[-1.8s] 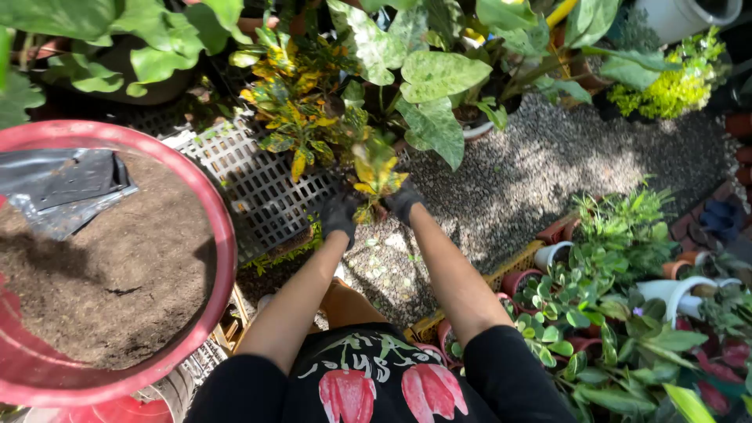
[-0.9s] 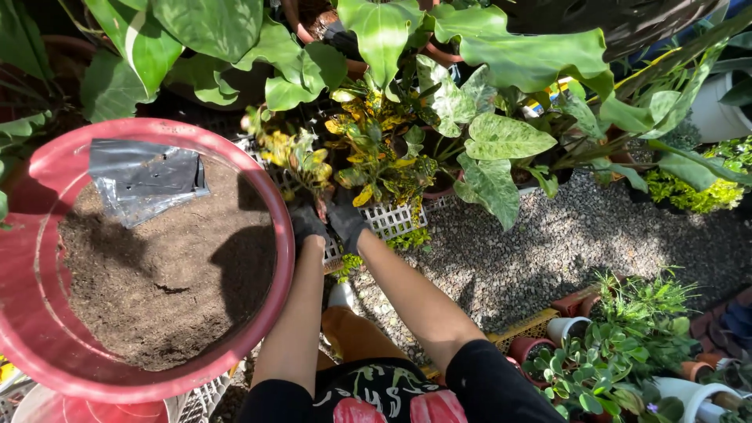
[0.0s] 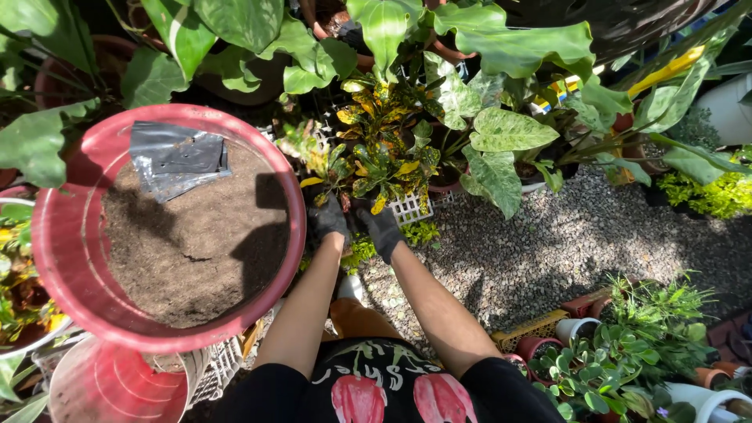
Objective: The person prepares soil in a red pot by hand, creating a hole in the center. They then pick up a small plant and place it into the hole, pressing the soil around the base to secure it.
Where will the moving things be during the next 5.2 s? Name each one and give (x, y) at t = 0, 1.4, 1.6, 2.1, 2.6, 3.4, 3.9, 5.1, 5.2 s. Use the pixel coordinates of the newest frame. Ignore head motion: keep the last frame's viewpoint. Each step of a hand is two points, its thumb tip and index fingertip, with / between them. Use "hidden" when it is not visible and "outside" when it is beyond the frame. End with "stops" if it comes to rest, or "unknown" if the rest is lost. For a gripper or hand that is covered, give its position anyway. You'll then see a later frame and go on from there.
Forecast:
small croton plant in black bag: (327, 175) (329, 153) (337, 149) (336, 151) (334, 127) (330, 133) (367, 174) stops
leafy yellow-speckled croton plant: (382, 177) (383, 160) (383, 155) (389, 158) (388, 158) (392, 152) (436, 220) stops
left hand: (328, 202)/(322, 189) (305, 195)/(316, 178) (321, 177)/(329, 171) (317, 173)/(328, 165) (306, 165)/(312, 155) (313, 177)/(312, 160) (331, 182)/(326, 174) (290, 205)/(265, 190) (285, 202)/(263, 189)
right hand: (359, 211)/(367, 206) (372, 190)/(369, 184) (370, 191)/(367, 187) (374, 195)/(372, 187) (371, 201)/(369, 194) (379, 200)/(371, 196) (378, 199)/(369, 190) (309, 204)/(308, 192) (324, 183)/(327, 176)

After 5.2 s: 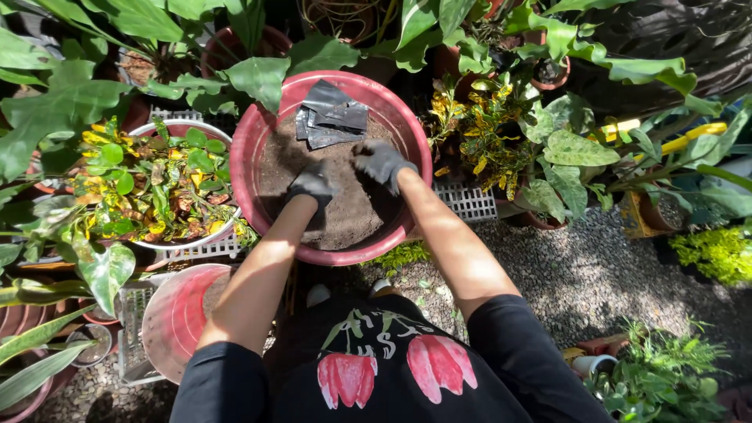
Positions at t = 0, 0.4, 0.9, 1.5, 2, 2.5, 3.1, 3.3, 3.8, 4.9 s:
black plastic grow bag: (325, 132) (325, 132) (325, 132) (325, 132) (325, 132) (310, 136) (275, 157) (271, 161) (287, 161) (322, 192)
flat black plastic grow bags: (336, 108) (336, 108) (336, 108) (336, 108) (313, 104) (314, 95) (330, 103) (314, 123) (319, 132) (319, 132)
left hand: (317, 178)/(297, 166) (290, 154)/(269, 148) (331, 198)/(320, 183) (318, 177)/(316, 162) (311, 175)/(310, 169) (333, 155)/(302, 131) (285, 152)/(275, 144) (283, 153)/(274, 145) (303, 152)/(294, 147) (290, 185)/(289, 161)
right hand: (354, 164)/(355, 160) (352, 186)/(354, 181) (379, 203)/(378, 197) (348, 179)/(351, 176) (346, 114)/(342, 100) (335, 115)/(340, 114) (358, 114)/(363, 104) (346, 126)/(342, 115) (323, 146)/(329, 144) (316, 236)/(307, 203)

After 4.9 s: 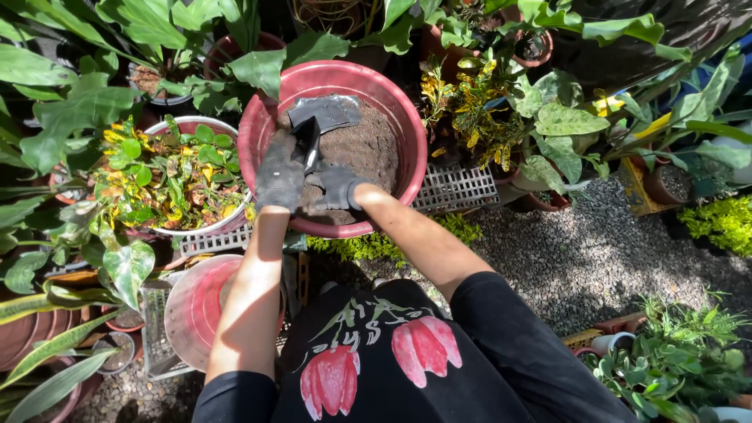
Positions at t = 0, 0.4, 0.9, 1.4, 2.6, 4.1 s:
black plastic grow bag: (308, 142) (326, 158) stops
left hand: (291, 161)/(291, 139) (318, 175)/(311, 157) (324, 170)/(317, 159) (316, 164)/(309, 160) (322, 166)/(318, 164) (327, 171)/(316, 160)
right hand: (314, 210)/(306, 180) (351, 166)/(338, 150) (326, 144)/(322, 143) (344, 206)/(342, 180) (346, 143)/(344, 134) (343, 144)/(335, 139)

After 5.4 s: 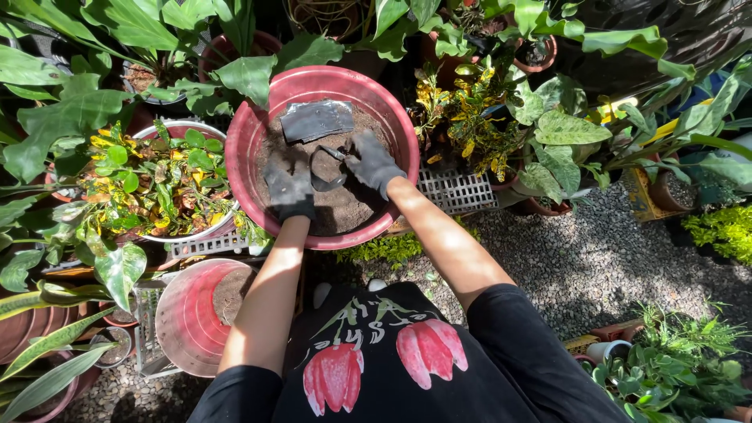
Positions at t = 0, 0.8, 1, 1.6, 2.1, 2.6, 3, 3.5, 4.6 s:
left hand: (302, 159)/(277, 149) (306, 166)/(297, 159) (302, 156)/(297, 154) (324, 163)/(340, 154) (321, 176)/(313, 170) (325, 174)/(311, 165) (325, 165)/(306, 161) (313, 176)/(312, 176) (328, 183)/(312, 185)
right hand: (347, 161)/(348, 146) (350, 155)/(350, 159) (354, 176)/(350, 176) (327, 220)/(318, 219) (349, 171)/(342, 165) (331, 144)/(324, 142) (355, 189)/(360, 182) (354, 226)/(340, 219) (344, 181)/(343, 175)

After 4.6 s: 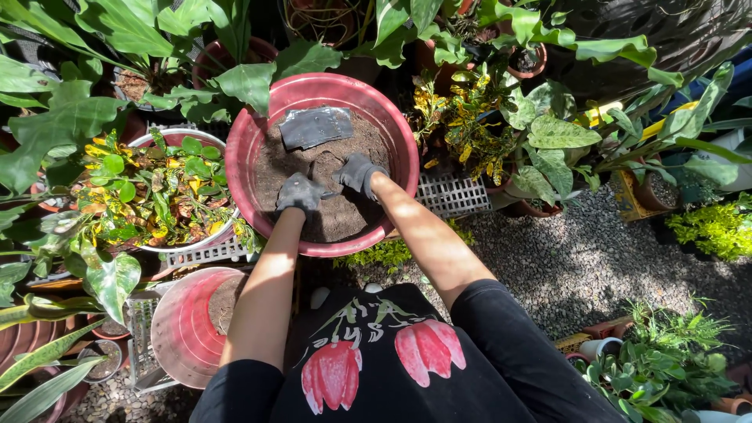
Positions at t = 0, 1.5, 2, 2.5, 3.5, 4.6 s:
left hand: (324, 186)/(307, 188) (319, 174)/(313, 190) (303, 165)/(300, 159) (300, 180)/(300, 176) (314, 156)/(297, 161) (287, 195)/(283, 193)
right hand: (339, 184)/(338, 178) (351, 154)/(344, 144) (365, 147)/(365, 132) (319, 183)/(309, 169) (355, 148)/(357, 139) (300, 230)/(311, 217)

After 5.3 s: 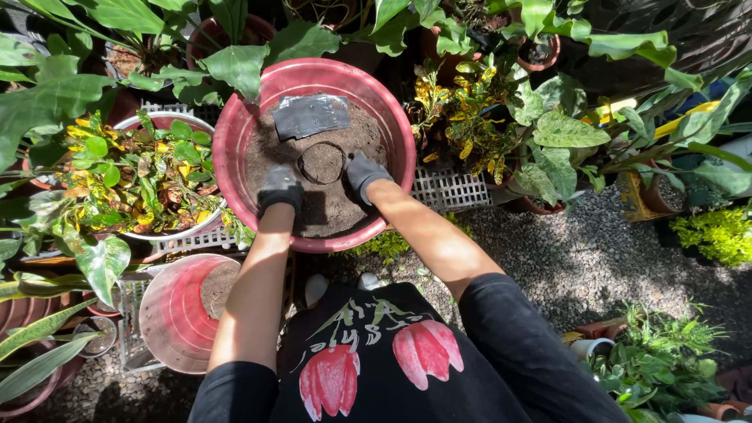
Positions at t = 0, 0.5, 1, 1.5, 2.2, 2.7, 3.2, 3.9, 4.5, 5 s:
black plastic grow bag: (322, 163) (322, 163) (322, 163) (322, 163) (322, 163) (322, 163) (322, 163) (322, 163) (322, 163) (332, 151)
left hand: (289, 174)/(289, 176) (279, 175)/(272, 174) (316, 204)/(318, 200) (319, 198)/(315, 181) (224, 321)/(213, 322) (311, 195)/(307, 174) (318, 185)/(313, 182) (321, 192)/(316, 181) (314, 171)/(314, 170) (322, 144)/(298, 159)
right hand: (349, 159)/(354, 146) (364, 185)/(361, 180) (350, 175)/(339, 164) (340, 194)/(332, 164) (331, 201)/(338, 197) (353, 208)/(340, 196) (381, 164)/(380, 165) (360, 199)/(356, 193) (355, 189)/(351, 186) (353, 135)/(360, 133)

